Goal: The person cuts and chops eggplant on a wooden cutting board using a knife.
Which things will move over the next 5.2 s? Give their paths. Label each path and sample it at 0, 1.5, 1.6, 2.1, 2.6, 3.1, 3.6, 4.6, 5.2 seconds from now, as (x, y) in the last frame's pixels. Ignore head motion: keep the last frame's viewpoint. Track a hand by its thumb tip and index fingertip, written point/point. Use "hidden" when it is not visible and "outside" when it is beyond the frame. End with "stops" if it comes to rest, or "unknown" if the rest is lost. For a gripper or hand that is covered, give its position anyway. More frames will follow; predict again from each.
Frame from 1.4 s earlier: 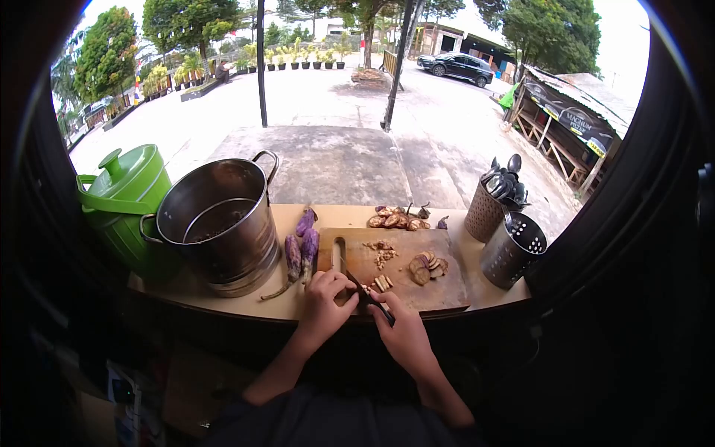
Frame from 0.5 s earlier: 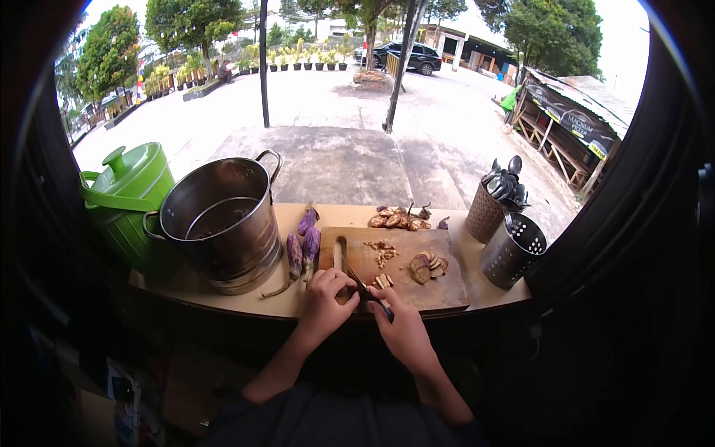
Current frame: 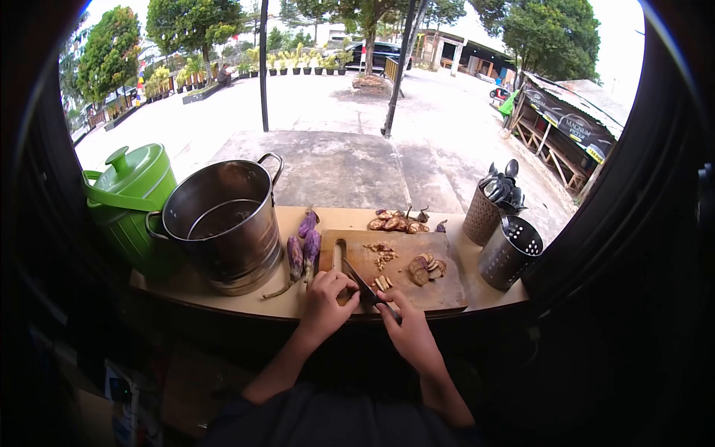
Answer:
black-handled kitchen knife: (370, 292) (405, 254) (406, 251) (403, 255) (402, 254) (403, 258) (382, 299) (399, 275) (398, 293)
small bunch of eggplant strips: (379, 285) (379, 285) (379, 285) (381, 283) (384, 284) (372, 282) (369, 288) (361, 300) (361, 300)
left hand: (355, 295)/(352, 290) (364, 281)/(358, 279) (363, 280)/(358, 279) (377, 285)/(378, 277) (383, 289)/(383, 279) (367, 286)/(368, 272) (360, 308)/(360, 297) (358, 294)/(356, 287) (360, 306)/(359, 290)
right hand: (380, 305)/(383, 296) (416, 279)/(415, 270) (419, 275)/(419, 266) (415, 276)/(414, 269) (413, 276)/(414, 268) (413, 279)/(414, 270) (394, 314)/(394, 304) (413, 298)/(411, 292) (409, 315)/(409, 297)

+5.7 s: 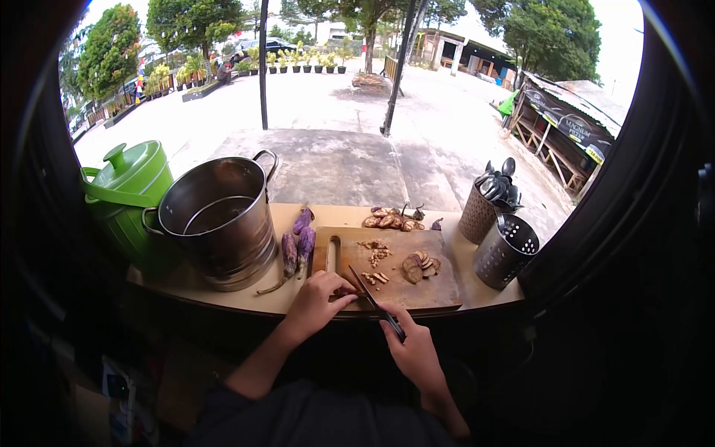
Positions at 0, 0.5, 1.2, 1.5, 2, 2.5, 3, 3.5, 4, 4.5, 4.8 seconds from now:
black-handled kitchen knife: (377, 304) (373, 303) (367, 301) (365, 296) (365, 301) (364, 297) (359, 293) (359, 294) (359, 297) (362, 290) (356, 293)
right hand: (384, 323)/(384, 303) (381, 324)/(381, 307) (375, 318)/(374, 301) (375, 314)/(374, 297) (372, 317)/(371, 298) (372, 316)/(372, 297) (368, 311)/(368, 294) stops

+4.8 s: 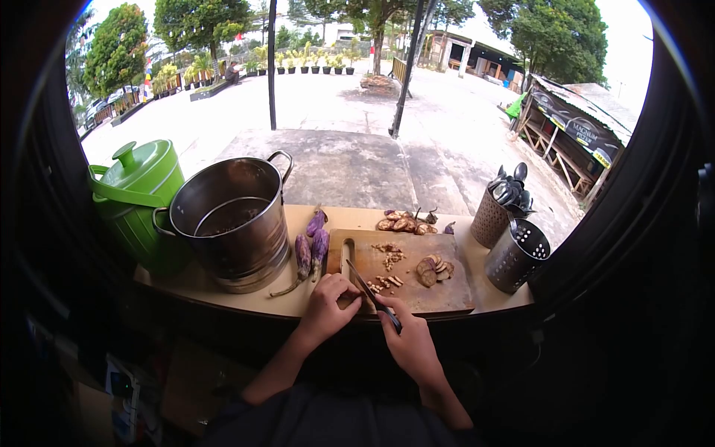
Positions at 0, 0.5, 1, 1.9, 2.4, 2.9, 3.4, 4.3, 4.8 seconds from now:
black-handled kitchen knife: (372, 296) (375, 302) (400, 303) (413, 310) (446, 315) (421, 333) (416, 294) (402, 310) (388, 294)
small bunch of eggplant strips: (390, 282) (390, 282) (390, 282) (390, 282) (397, 280) (389, 263) (372, 286) stops
left hand: (358, 298)/(353, 294) (358, 298)/(353, 294) (364, 291)/(362, 286) (374, 273)/(374, 264) (397, 284)/(395, 275) (388, 271)/(385, 262) (378, 293)/(373, 283) stops
right hand: (380, 313)/(381, 296) (384, 320)/(384, 303) (398, 314)/(409, 296) (421, 330)/(434, 314) (447, 329)/(457, 319) (427, 347)/(435, 331) (420, 310)/(425, 297) (410, 328)/(412, 310) (394, 309)/(396, 293)

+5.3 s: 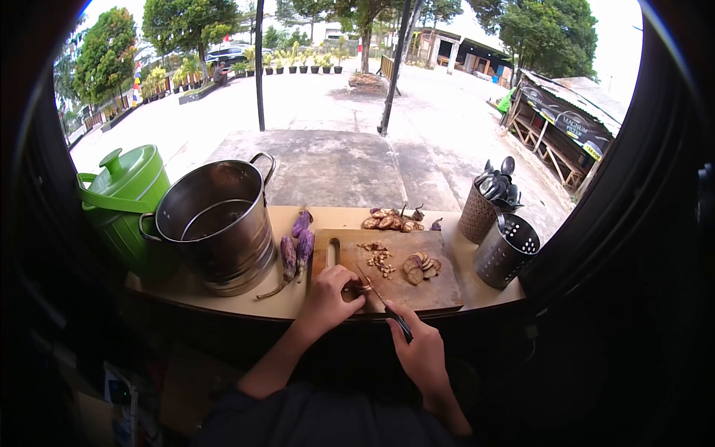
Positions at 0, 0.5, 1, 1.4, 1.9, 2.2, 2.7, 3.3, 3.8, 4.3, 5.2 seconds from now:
right hand: (389, 320)/(391, 303) (376, 306)/(378, 289) (388, 316)/(390, 297) (383, 315)/(384, 298) (389, 311)/(392, 293) (387, 315)/(390, 297) (391, 317)/(393, 300) (393, 319)/(396, 302) (386, 319)/(388, 302) (389, 320)/(391, 304) (382, 314)/(384, 300)

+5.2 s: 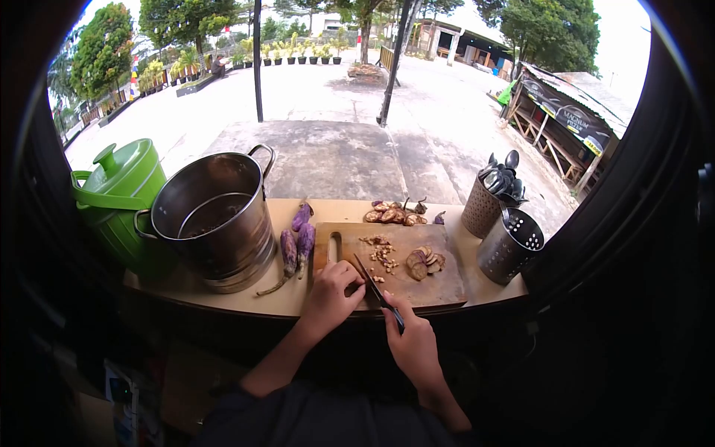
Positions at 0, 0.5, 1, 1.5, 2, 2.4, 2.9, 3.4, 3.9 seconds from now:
black-handled kitchen knife: (379, 294) (383, 294) (380, 295) (374, 291) (381, 287) (385, 288) (390, 285) (401, 258) (407, 269)
left hand: (361, 287)/(355, 283) (363, 287)/(358, 284) (360, 287)/(355, 282) (359, 286)/(354, 283) (358, 278)/(361, 268) (355, 279)/(378, 262) (337, 274)/(356, 253) (362, 266)/(376, 252) (384, 254)/(387, 251)
right hand: (386, 311)/(387, 296) (392, 309)/(394, 293) (388, 311)/(389, 295) (382, 307)/(384, 293) (386, 302)/(403, 288) (389, 307)/(406, 297) (398, 303)/(410, 292) (412, 273)/(417, 269) (410, 281)/(415, 276)

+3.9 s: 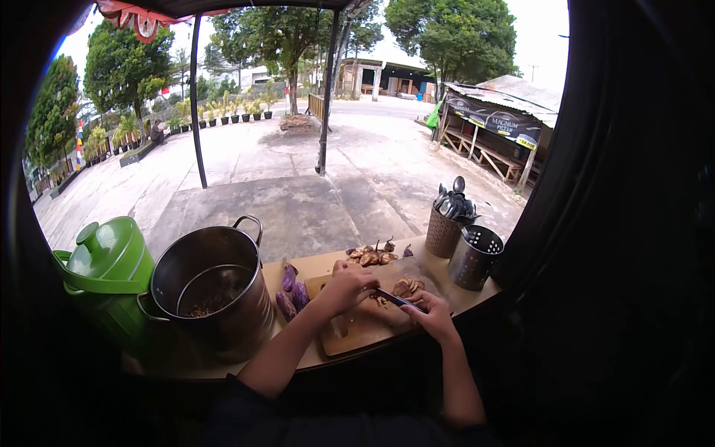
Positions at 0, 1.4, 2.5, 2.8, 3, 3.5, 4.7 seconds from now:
black-handled kitchen knife: (397, 299) (436, 271) (383, 328) (387, 293) (402, 289) (399, 326) (389, 325)
round eggplant slice: hidden (408, 293) (359, 300) (378, 314) (375, 318) (375, 323) (371, 323)
left hand: (373, 293)/(375, 289) (393, 319)/(407, 309) (352, 307)/(356, 299) (369, 319)/(375, 312) (369, 325)/(369, 315) (383, 329)/(369, 316) (376, 328)/(371, 321)
right hand: (402, 308)/(404, 304) (438, 286)/(444, 281) (412, 331)/(404, 320) (410, 301)/(407, 289) (413, 306)/(415, 294) (410, 341)/(405, 323) (399, 341)/(395, 324)

